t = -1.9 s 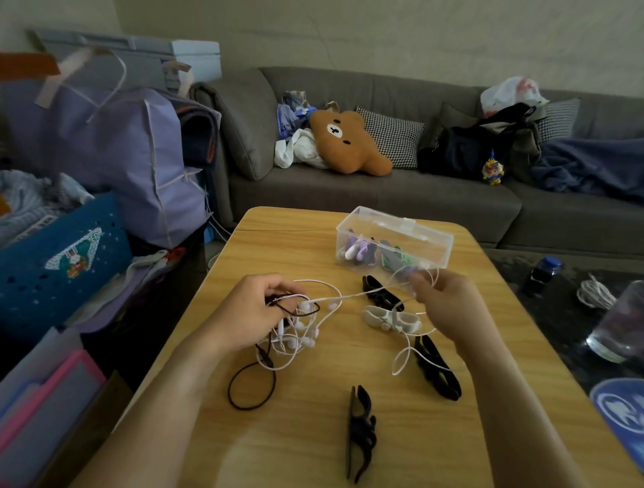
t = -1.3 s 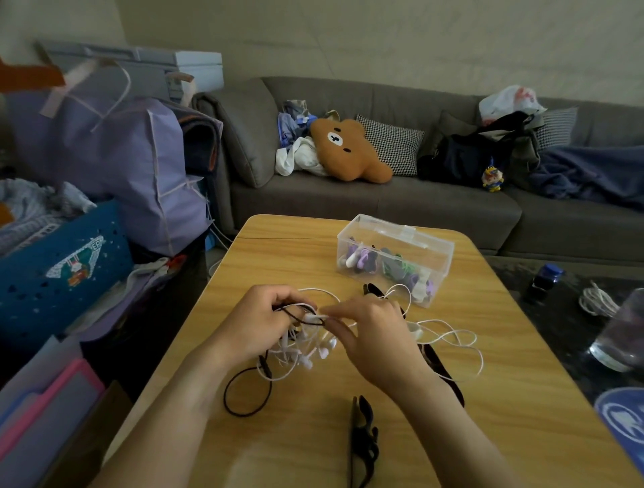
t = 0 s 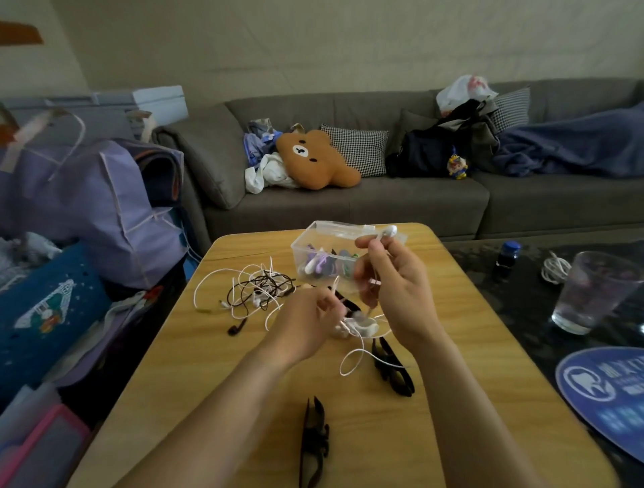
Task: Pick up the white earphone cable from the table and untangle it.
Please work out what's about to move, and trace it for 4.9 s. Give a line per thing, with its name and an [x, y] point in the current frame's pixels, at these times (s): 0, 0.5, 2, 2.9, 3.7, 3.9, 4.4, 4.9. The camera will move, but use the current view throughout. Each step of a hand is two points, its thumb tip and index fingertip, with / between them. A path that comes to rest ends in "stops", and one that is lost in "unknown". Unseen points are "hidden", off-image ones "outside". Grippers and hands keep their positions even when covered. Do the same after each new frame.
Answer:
white earphone cable: [359, 337] [319, 338] [323, 290] [309, 289] [301, 290] [297, 299] [282, 292] [278, 290]
left hand: [342, 304]/[344, 312] [270, 281]/[265, 264] [292, 286]/[291, 291] [189, 273]/[182, 290] [168, 282]/[158, 294] [178, 282]/[168, 292] [145, 296]/[141, 297] [144, 274]/[142, 285]
right hand: [374, 243]/[356, 247] [393, 242]/[380, 246] [388, 275]/[383, 270] [438, 250]/[423, 289] [445, 303]/[449, 291] [444, 305]/[446, 287] [430, 274]/[429, 281] [434, 261]/[424, 304]

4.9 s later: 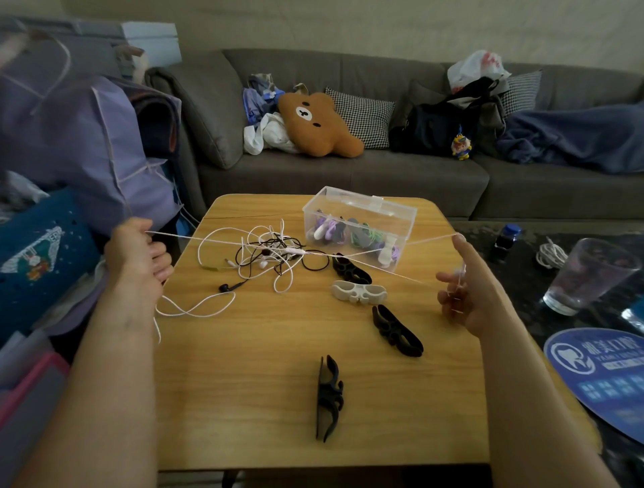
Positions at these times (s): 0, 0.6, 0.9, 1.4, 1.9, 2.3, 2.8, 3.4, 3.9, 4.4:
white earphone cable: [294, 252] [272, 281] [294, 286] [398, 238] [408, 287] [379, 241] [341, 313] [319, 257] [315, 264] [337, 274]
left hand: [151, 224]/[150, 235] [200, 210]/[210, 225] [318, 245]/[323, 258] [271, 252]/[264, 274] [312, 244]/[306, 277] [310, 258]/[313, 283] [336, 277]/[340, 295] [317, 241]/[336, 239] [310, 255]/[330, 249] [324, 282]/[346, 291]
right hand: [452, 234]/[434, 277] [418, 271]/[438, 250] [303, 265]/[306, 232] [531, 219]/[520, 227] [303, 269]/[299, 265] [425, 228]/[408, 233] [336, 249]/[315, 229] [333, 252]/[322, 262] [307, 281]/[312, 303] [343, 260]/[356, 270]

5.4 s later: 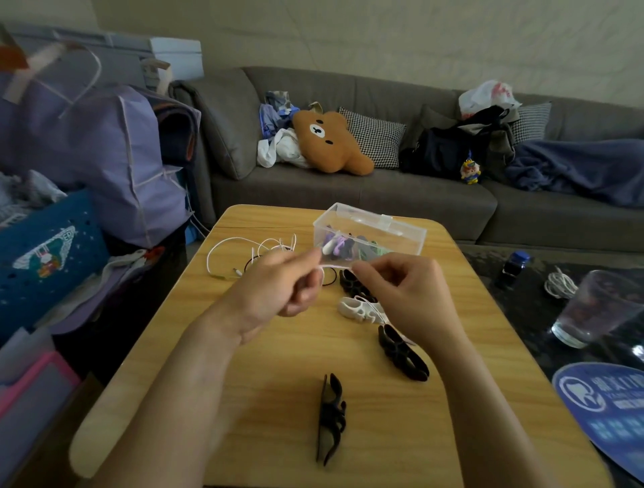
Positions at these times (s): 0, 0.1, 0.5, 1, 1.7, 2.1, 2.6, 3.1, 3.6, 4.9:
white earphone cable: [335, 268] [321, 252] [310, 282] [290, 282] [327, 291] [310, 271] [331, 293] [327, 308] [286, 255] [287, 275]
left hand: [321, 250]/[315, 286] [297, 227]/[307, 252] [308, 257]/[316, 280] [283, 252]/[259, 286] [309, 290]/[296, 315] [290, 255]/[303, 266] [328, 294]/[341, 299] [328, 291]/[346, 309] [258, 246]/[274, 250] [255, 250]/[233, 274]
right hand: [356, 263]/[356, 278] [342, 270]/[339, 291] [309, 281]/[308, 299] [335, 282]/[343, 297] [378, 248]/[382, 261] [338, 301]/[352, 317] [345, 283]/[348, 292] [337, 284]/[340, 295] [353, 275]/[354, 294] [394, 304]/[401, 306]

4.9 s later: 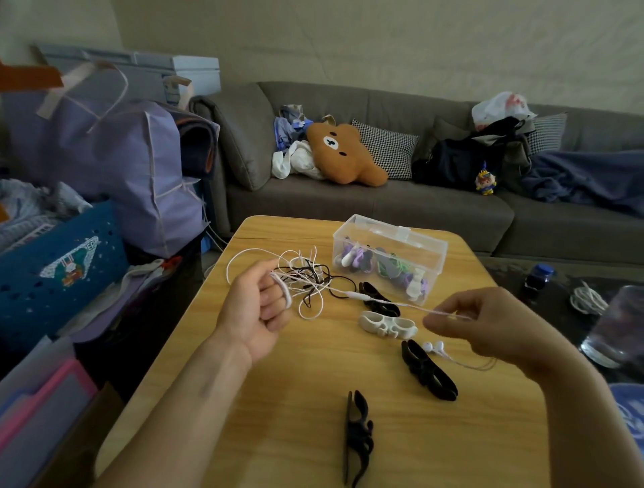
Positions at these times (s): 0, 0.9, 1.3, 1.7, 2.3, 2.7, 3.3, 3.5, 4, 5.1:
white earphone cable: [312, 288] [346, 303] [365, 314] [313, 278] [377, 298] [310, 286] [387, 300] [359, 308] [307, 278] [312, 306]
left hand: [279, 262]/[258, 287] [336, 292]/[339, 317] [364, 312]/[342, 342] [316, 270]/[324, 258] [362, 302]/[365, 333] [295, 254]/[310, 263] [360, 297]/[351, 335] [353, 282]/[339, 319] [309, 279]/[322, 263] [303, 291]/[323, 306]
right hand: [422, 320]/[429, 322] [336, 309]/[335, 286] [362, 308]/[355, 303] [329, 316]/[331, 333] [364, 301]/[369, 305] [342, 315]/[342, 339] [367, 305]/[375, 304] [387, 294]/[390, 296] [346, 318]/[336, 311] [312, 312]/[306, 294]

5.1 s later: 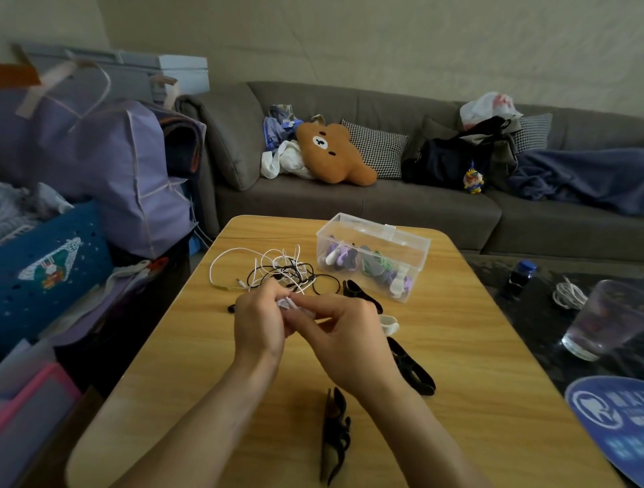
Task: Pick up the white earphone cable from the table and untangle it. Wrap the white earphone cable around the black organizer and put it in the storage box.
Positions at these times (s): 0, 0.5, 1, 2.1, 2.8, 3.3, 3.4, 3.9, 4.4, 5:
white earphone cable: [290, 304] [294, 304] [292, 313] [353, 302] [339, 293] [326, 297] [324, 303] [321, 325] [309, 334] [323, 302]
black cable organizer clip: [335, 435] [335, 435] [335, 435] [336, 440] [293, 319] [293, 328] [295, 330] [289, 340] [284, 343] [309, 308]
left hand: [282, 289]/[301, 304] [284, 285]/[301, 305] [289, 299]/[306, 312] [376, 404]/[329, 374] [295, 306]/[313, 299] [311, 296]/[311, 308] [317, 302]/[320, 309] [317, 319]/[321, 322] [323, 314]/[322, 310] [329, 305]/[324, 294]
right hand: [289, 309]/[282, 292] [293, 306]/[280, 291] [293, 314]/[280, 296] [365, 296]/[357, 313] [340, 292]/[335, 301] [327, 296]/[325, 313] [321, 299]/[327, 327] [325, 315]/[324, 345] [323, 326]/[320, 337] [330, 299]/[304, 314]

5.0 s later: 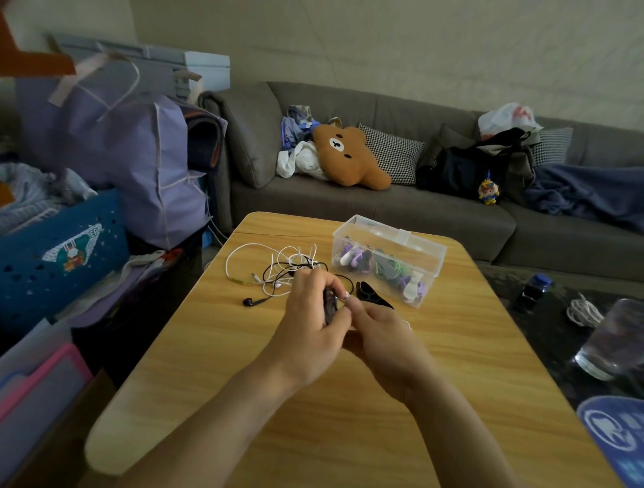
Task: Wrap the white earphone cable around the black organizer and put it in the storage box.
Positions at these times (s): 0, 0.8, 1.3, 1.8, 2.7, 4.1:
white earphone cable: [341, 301] [328, 308] [334, 301] [327, 312] [345, 306] [346, 305]
black cable organizer clip: [329, 305] [327, 296] [319, 295] hidden hidden [341, 315]
left hand: [346, 304]/[343, 292] [325, 307]/[339, 297] [320, 297]/[326, 290] [325, 306]/[322, 312] [338, 296]/[327, 302] [328, 294]/[330, 305]
right hand: [347, 299]/[321, 312] [325, 303]/[324, 306] [333, 298]/[327, 304] [325, 310]/[322, 314] [329, 318]/[335, 310] [342, 324]/[331, 307]

